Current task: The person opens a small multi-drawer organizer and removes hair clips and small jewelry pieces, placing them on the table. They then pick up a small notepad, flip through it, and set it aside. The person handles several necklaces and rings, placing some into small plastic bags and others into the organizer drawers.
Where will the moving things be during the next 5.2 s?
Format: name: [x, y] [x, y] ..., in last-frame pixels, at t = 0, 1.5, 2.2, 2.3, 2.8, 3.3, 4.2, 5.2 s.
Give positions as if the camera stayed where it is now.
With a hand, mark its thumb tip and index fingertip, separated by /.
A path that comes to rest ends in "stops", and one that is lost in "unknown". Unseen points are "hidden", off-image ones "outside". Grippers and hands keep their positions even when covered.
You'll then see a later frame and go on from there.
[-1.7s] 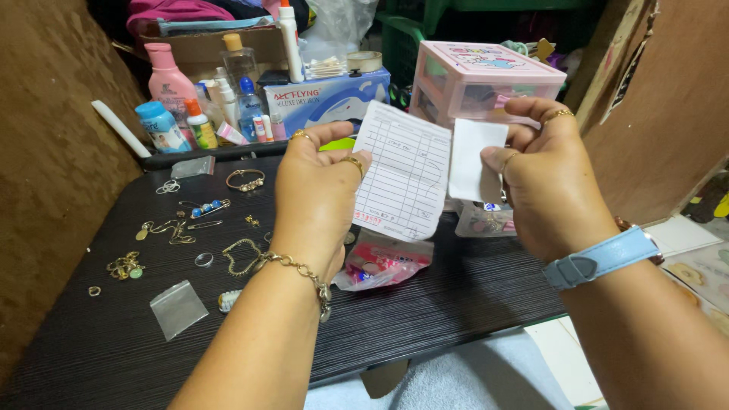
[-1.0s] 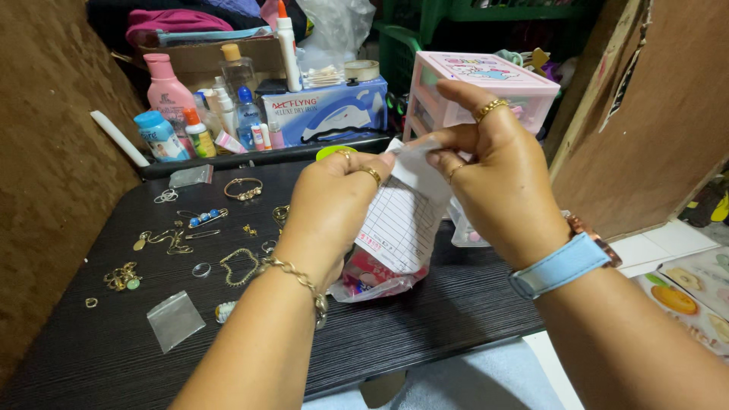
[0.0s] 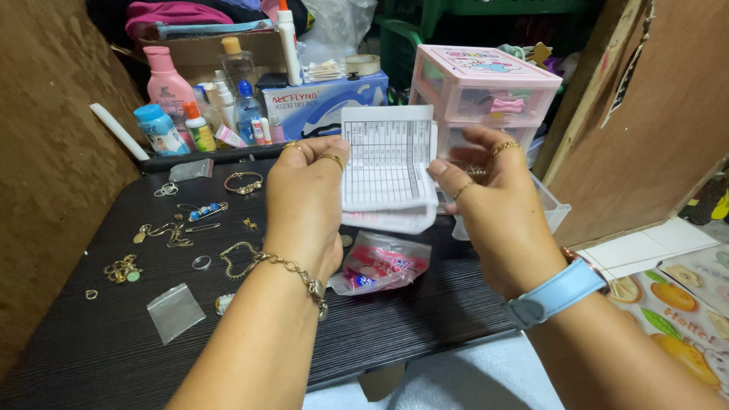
white receipt slip with red number: [387, 219] [371, 197] [257, 162] [199, 161] [145, 191] [142, 199] stops
small zip bag with red strip: [190, 170] [190, 170] [190, 170] [190, 170] [190, 170] [190, 170] [236, 211] [249, 211]
left hand: [343, 141]/[344, 145] [350, 188]/[355, 185] [218, 169]/[218, 166] [163, 170]/[168, 171] [125, 173]/[117, 176] [216, 203]/[199, 177] [245, 215]/[243, 215] [377, 194]/[371, 197]
right hand: [438, 169]/[466, 133] [408, 188]/[402, 176] [349, 174]/[345, 165] [339, 176]/[334, 169] [325, 171]/[321, 167] [348, 170]/[342, 166] [348, 193]/[342, 190] [478, 172]/[470, 162]

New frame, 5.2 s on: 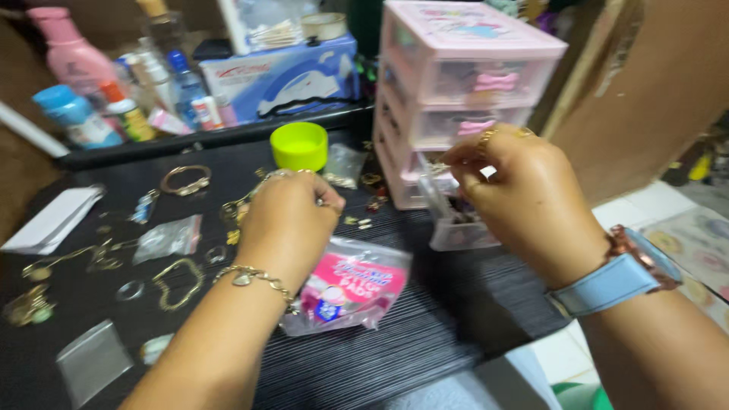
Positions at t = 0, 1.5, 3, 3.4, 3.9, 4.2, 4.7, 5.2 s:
small clear zip bag: [93, 361] [158, 258] [239, 284] stops
gold necklace with pendant: [233, 228] [233, 228] [234, 169] [222, 189] [204, 199] [229, 196] [239, 205] [212, 210]
left hand: [340, 201]/[332, 204] [122, 250]/[122, 235] [199, 172]/[205, 152] [164, 211]/[170, 180] [135, 228]/[145, 209] [85, 234]/[128, 214] [89, 231]/[121, 233] [50, 225]/[112, 222]
right hand: [463, 172]/[453, 159] [284, 230]/[280, 226] [226, 142]/[206, 188] [257, 141]/[250, 149] [321, 145]/[309, 149] [334, 177]/[325, 148] [365, 165]/[362, 167] [380, 169]/[370, 173]

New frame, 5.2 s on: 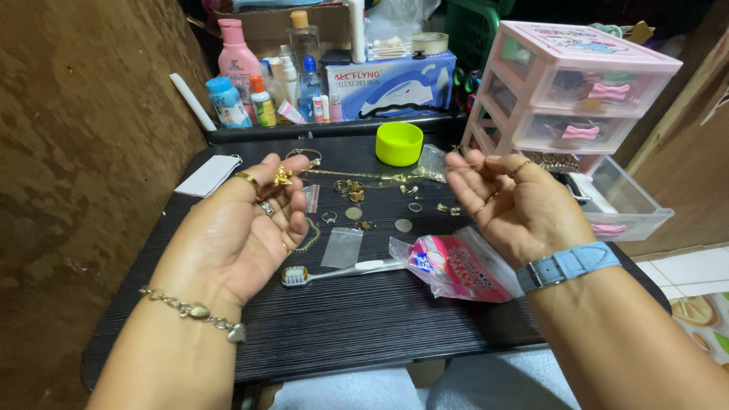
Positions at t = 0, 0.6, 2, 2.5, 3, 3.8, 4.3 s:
small clear zip bag: [343, 247] [343, 247] [375, 189] [377, 201] [391, 187] [399, 168] [392, 188]
gold necklace with pendant: [347, 175] [344, 187] [415, 220] [420, 221] [424, 216] [420, 216] [413, 233]
left hand: [273, 158]/[303, 164] [331, 165]/[347, 170] [388, 207]/[365, 184] [379, 187]/[374, 189] [377, 189]/[366, 188] [389, 178]/[394, 190] [397, 204]/[375, 204]
right hand: [494, 156]/[484, 159] [362, 205]/[365, 216] [401, 192]/[398, 196] [406, 190]/[398, 191] [413, 186]/[414, 188] [408, 188]/[410, 185] [406, 201]/[407, 205]

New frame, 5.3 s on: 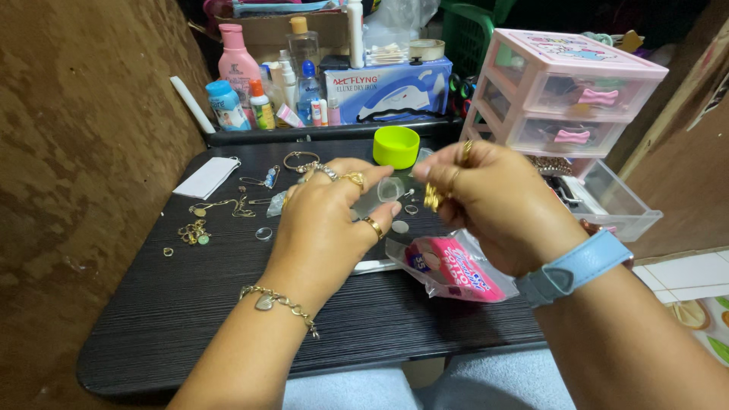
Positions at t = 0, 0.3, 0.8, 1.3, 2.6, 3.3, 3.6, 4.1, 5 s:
small clear zip bag: [387, 194] [405, 205] [397, 205] [401, 188] [391, 166] [339, 166] [322, 184] [340, 176] [197, 181]
gold necklace with pendant: [432, 197] [422, 180] [402, 199] [404, 183] [390, 164] [341, 185] [325, 203] hidden hidden
left hand: [396, 209]/[387, 173] [419, 220]/[397, 184] [410, 218]/[395, 192] [405, 204]/[394, 172] [404, 177]/[399, 156] [348, 161]/[341, 147] [333, 173]/[323, 162] [354, 178]/[343, 161] [205, 172]/[191, 163]
right hand: [423, 165]/[428, 173] [415, 149]/[425, 154] [415, 154]/[414, 154] [420, 129]/[407, 100] [418, 140]/[372, 106] [424, 156]/[416, 132] [407, 203]/[408, 197] [452, 184]/[447, 164] [293, 198]/[295, 177]

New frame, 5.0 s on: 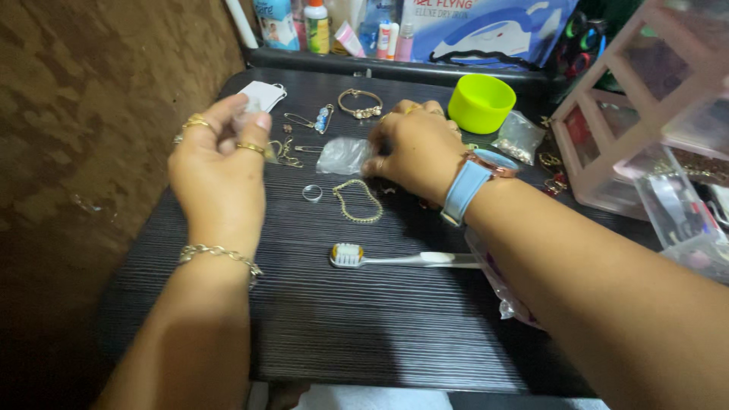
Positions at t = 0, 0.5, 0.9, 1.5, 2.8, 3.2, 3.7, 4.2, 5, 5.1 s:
small clear zip bag: [253, 128] [305, 138] [318, 145] [372, 139] [466, 132] [471, 122] [478, 122] [480, 136] [495, 138] [496, 141]
small zip bag with red strip: [344, 156] [394, 134] [410, 136] [460, 141] stops
gold necklace with pendant: hidden hidden [308, 160] [355, 153] [460, 158] [468, 149] [474, 143] [479, 159] [490, 161] [490, 165]
small gold earrings: hidden [371, 163] [378, 146] [390, 114] hidden hidden hidden hidden hidden hidden
left hand: [264, 118]/[246, 101] [327, 143]/[306, 115] [339, 155]/[322, 120] [391, 155]/[373, 113] [436, 91]/[447, 126] [467, 156]/[459, 136] [474, 151]/[466, 157] [466, 146]/[466, 158] [485, 144]/[476, 163] [489, 148]/[480, 168]
right hand: [367, 168]/[373, 139] [409, 141]/[429, 116] [365, 168]/[368, 158] [397, 111]/[396, 106] [486, 141]/[486, 148] [496, 146]/[492, 153] [494, 149]/[496, 160] [510, 147]/[504, 160] [525, 144]/[519, 159] [536, 136]/[527, 147]

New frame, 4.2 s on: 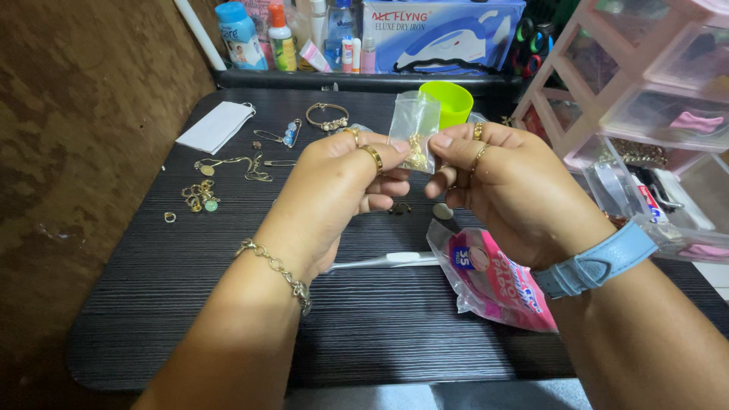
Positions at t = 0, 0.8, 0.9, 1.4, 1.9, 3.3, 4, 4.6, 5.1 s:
small clear zip bag: [413, 132] [428, 133] [429, 136] [420, 173] [421, 179] [403, 228] stops
gold necklace with pendant: [416, 154] [427, 155] [427, 159] [418, 191] [417, 194] [416, 242] stops
left hand: [398, 143]/[403, 154] [414, 139]/[413, 158] [419, 142]/[417, 162] [428, 141]/[424, 139] [426, 158]/[421, 153] [385, 167]/[348, 117] [442, 127]/[450, 127] [445, 109]/[452, 114] [443, 116]/[456, 116]
right hand: [440, 141]/[437, 153] [452, 137]/[449, 151] [460, 128]/[455, 140] [443, 150]/[444, 156] [443, 153]/[444, 158] [424, 190]/[421, 160] [396, 260]/[414, 253] [397, 251]/[417, 233] [402, 258]/[423, 239]

